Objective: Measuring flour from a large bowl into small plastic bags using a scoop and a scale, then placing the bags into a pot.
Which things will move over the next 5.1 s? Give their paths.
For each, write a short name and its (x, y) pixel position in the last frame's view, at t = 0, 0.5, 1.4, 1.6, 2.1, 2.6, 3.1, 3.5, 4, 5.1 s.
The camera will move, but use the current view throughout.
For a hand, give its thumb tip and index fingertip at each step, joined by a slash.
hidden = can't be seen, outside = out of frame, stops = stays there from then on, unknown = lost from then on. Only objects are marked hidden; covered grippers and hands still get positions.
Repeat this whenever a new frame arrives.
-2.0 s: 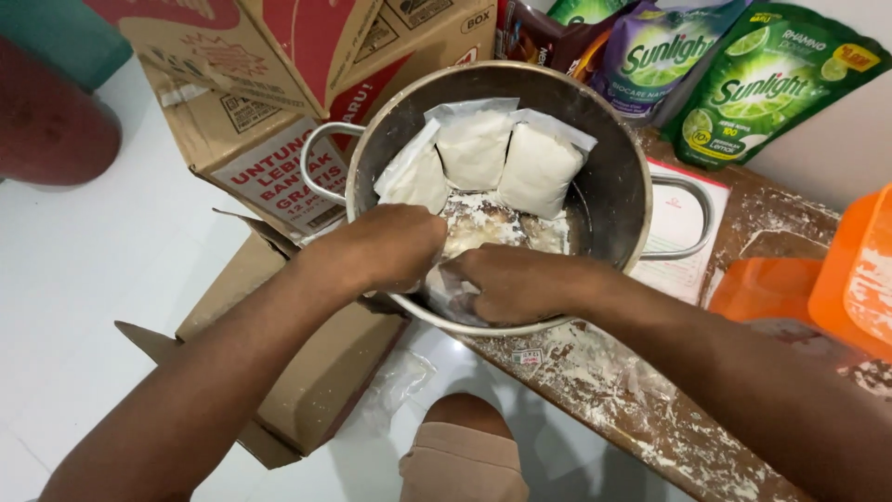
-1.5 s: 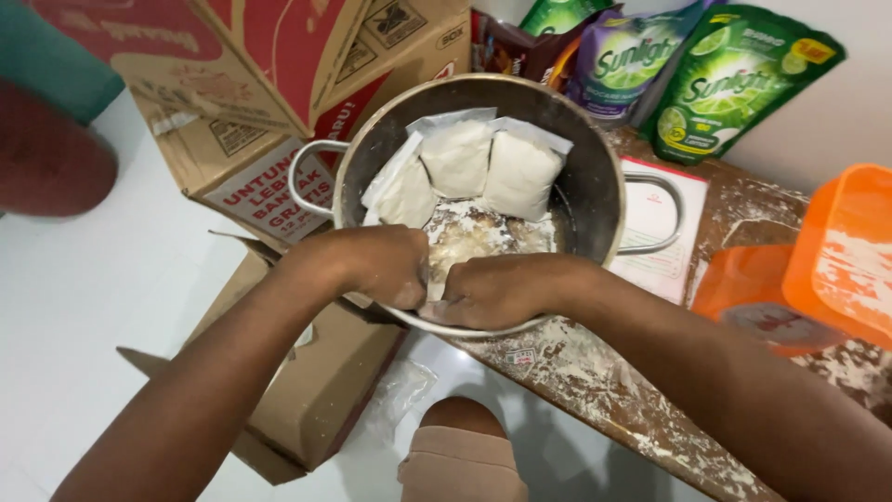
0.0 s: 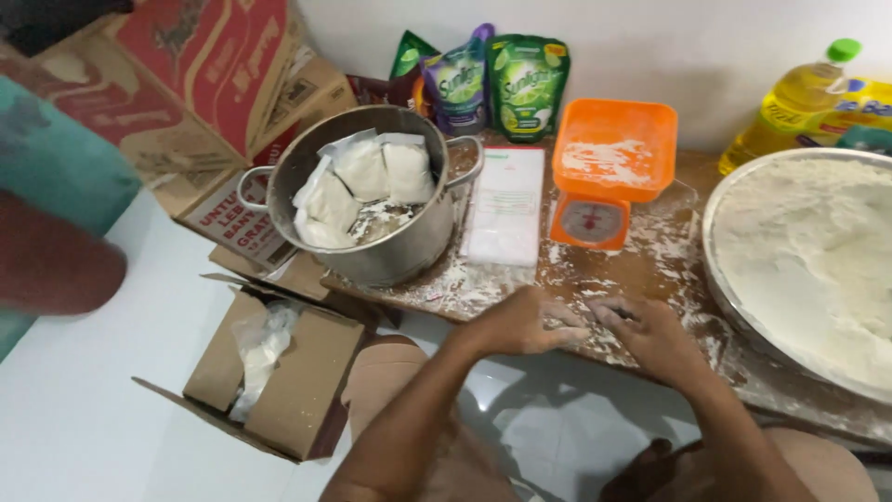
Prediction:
left hand: (581, 341)/(588, 330) (493, 295)/(501, 273) (490, 262)/(477, 255) (484, 254)/(479, 252) (482, 258)/(483, 253) (486, 242)/(483, 249) (485, 246)/(483, 255) (486, 240)/(484, 250) (485, 242)/(483, 252) (507, 240)/(489, 279)
right hand: (598, 310)/(587, 302) (591, 320)/(588, 315) (504, 292)/(499, 275) (497, 269)/(500, 258) (502, 257)/(503, 257) (503, 252)/(509, 252) (501, 250)/(506, 246) (500, 249)/(503, 247) (499, 260)/(505, 254) (518, 304)/(523, 299)

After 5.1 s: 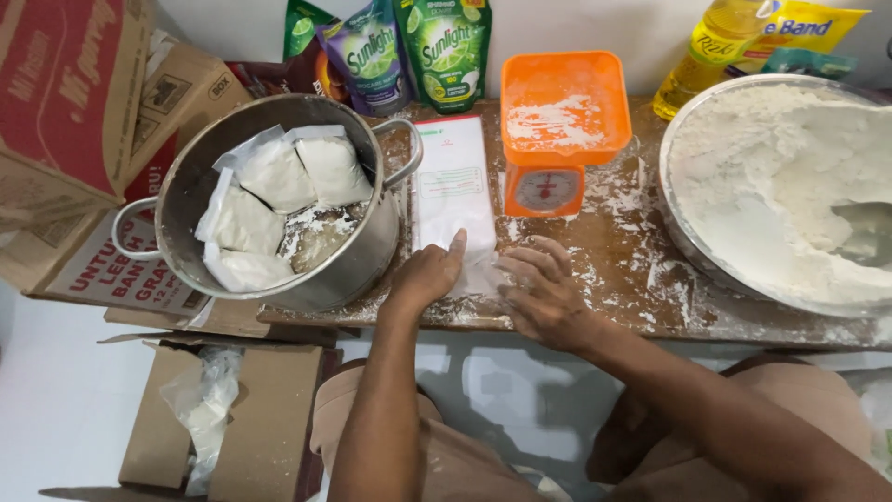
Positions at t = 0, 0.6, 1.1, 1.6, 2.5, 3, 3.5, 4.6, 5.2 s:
clear plastic bag: (477, 275) (580, 303) (554, 269) (540, 261) (553, 253) (554, 249) (549, 258) (561, 237) (563, 257)
left hand: (471, 233)/(455, 276) (531, 319)/(544, 282) (527, 254)/(520, 259) (514, 246)/(507, 253) (529, 258)/(527, 263) (556, 271)/(551, 286) (534, 256)/(534, 256) (584, 300)/(550, 243) (556, 268)/(550, 236)
right hand: (496, 300)/(500, 294) (616, 224)/(619, 238) (602, 214)/(576, 243) (570, 264)/(555, 263) (561, 269)/(583, 255) (587, 256)/(583, 248) (574, 281)/(571, 261) (594, 246)/(581, 217) (586, 247)/(585, 230)

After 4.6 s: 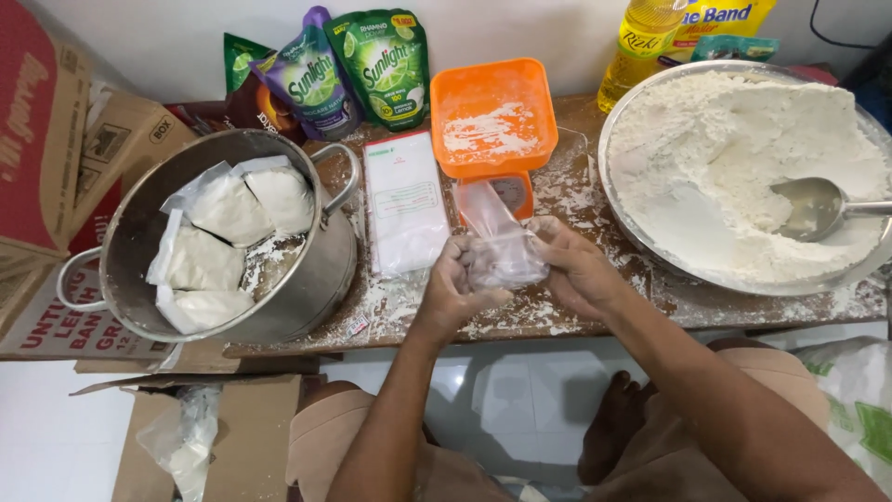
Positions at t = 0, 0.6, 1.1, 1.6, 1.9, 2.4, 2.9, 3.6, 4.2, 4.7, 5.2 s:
clear plastic bag: (498, 244) (503, 263) (508, 274) (504, 246) (502, 252) (503, 249) (505, 267) (497, 255) (496, 261) (489, 258) (500, 245)
left hand: (517, 305)/(486, 252) (498, 275)/(489, 244) (494, 276)/(489, 255) (490, 267)/(476, 244) (479, 266)/(481, 271) (489, 267)/(490, 273) (478, 275)/(479, 273) (464, 282)/(465, 264) (470, 263)/(468, 256) (459, 252)/(462, 245) (513, 277)/(471, 225)
right hand: (532, 249)/(521, 221) (524, 251)/(523, 234) (508, 279)/(514, 261) (529, 264)/(527, 254) (528, 266)/(528, 257) (513, 281)/(514, 272) (533, 273)/(534, 275) (534, 266)/(535, 245) (532, 265)/(525, 249) (530, 255)/(512, 260) (532, 242)/(532, 238)

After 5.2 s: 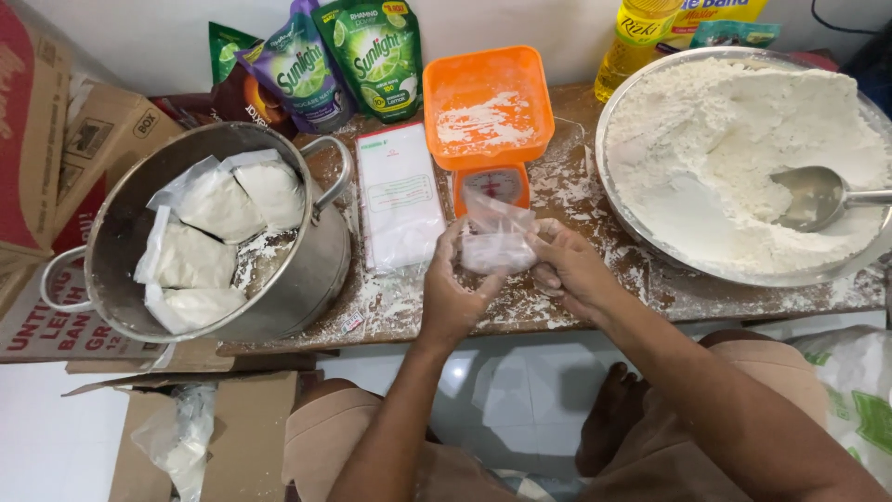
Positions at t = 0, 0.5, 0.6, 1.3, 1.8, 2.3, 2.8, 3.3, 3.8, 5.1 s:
clear plastic bag: (496, 240) (493, 247) (492, 248) (492, 259) (494, 260) (494, 273) (491, 274) (494, 267) (494, 267) (688, 191)
left hand: (510, 272)/(466, 219) (481, 274)/(479, 250) (481, 279)/(479, 249) (470, 284)/(455, 246) (460, 287)/(462, 283) (472, 292)/(474, 284) (477, 288)/(477, 278) (482, 286)/(482, 278) (480, 283)/(482, 278) (679, 158)/(656, 154)
right hand: (529, 236)/(529, 232) (497, 268)/(512, 233) (508, 268)/(514, 223) (528, 267)/(525, 248) (529, 266)/(520, 261) (513, 268)/(506, 258) (520, 280)/(509, 268) (529, 278)/(513, 266) (530, 269)/(522, 270) (736, 173)/(720, 167)

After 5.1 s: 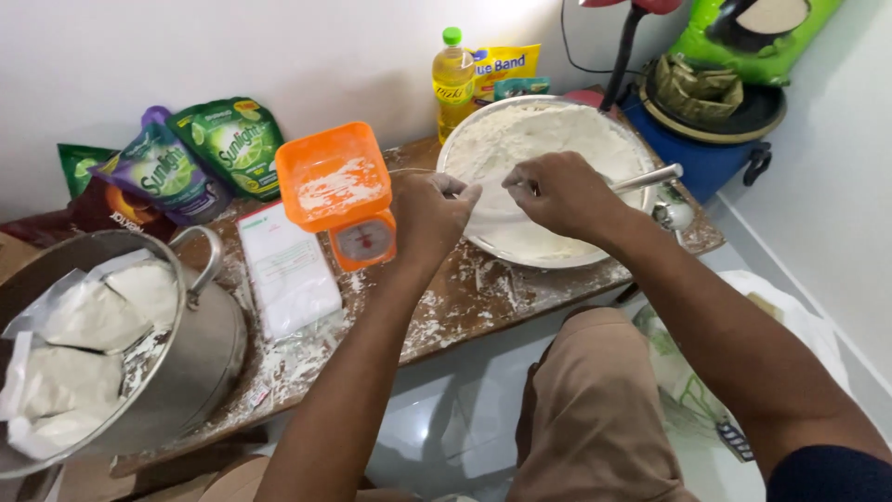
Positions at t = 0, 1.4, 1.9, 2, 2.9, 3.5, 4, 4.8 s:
clear plastic bag: (493, 209) (524, 211) (525, 209) (524, 210) (540, 211) (540, 215) (528, 213) (520, 215)
metal flour scoop: (630, 183) (590, 198) (577, 170) (572, 172) (575, 167) (557, 204) (532, 201) (610, 160)
left hand: (479, 187)/(466, 186) (501, 200)/(502, 204) (499, 195)/(502, 198) (498, 193)/(498, 197) (503, 190)/(509, 202) (510, 190)/(519, 203) (505, 192)/(508, 198) (497, 191)/(498, 193)
right hand: (515, 190)/(509, 188) (596, 192)/(614, 188) (594, 154)/(615, 160) (585, 163)/(604, 172) (608, 141)/(627, 170) (576, 178)/(591, 176) (526, 165)/(531, 155) (636, 137)/(654, 133)

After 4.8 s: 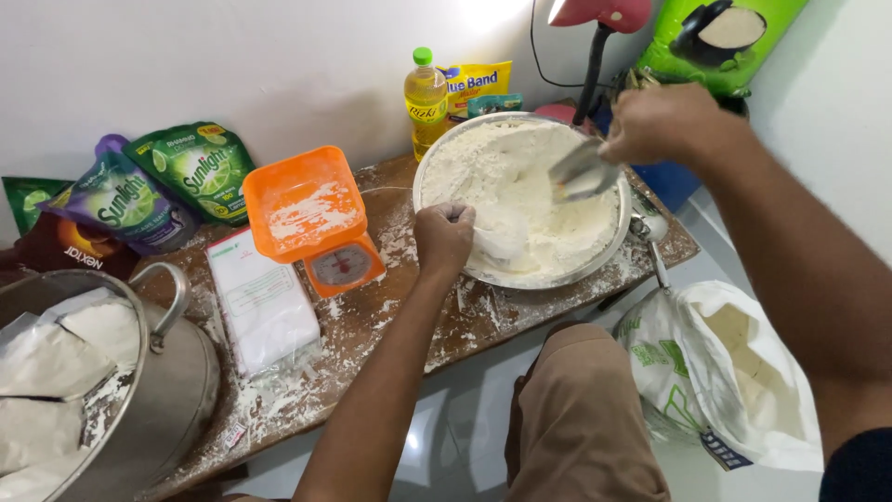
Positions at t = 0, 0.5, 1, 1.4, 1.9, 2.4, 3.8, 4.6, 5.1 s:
clear plastic bag: (498, 236) (499, 234) (507, 233) (516, 235) (519, 241) (529, 223) (269, 187) (280, 209) (279, 210)
metal flour scoop: (584, 172) (557, 209) (599, 196) stops
left hand: (474, 213)/(474, 214) (474, 214)/(473, 215) (488, 230)/(477, 222) (483, 225)/(487, 219) (489, 226)/(492, 222) (505, 204)/(497, 204) (235, 160)/(243, 187) (248, 198)/(259, 217) (244, 189)/(225, 186)
right hand: (608, 158)/(625, 152) (564, 196)/(582, 189) (520, 232)/(530, 221) (532, 225)/(535, 219) (538, 229)/(538, 217) (558, 204)/(554, 208) (289, 146)/(307, 154) (302, 174)/(316, 183) (284, 175)/(309, 180)

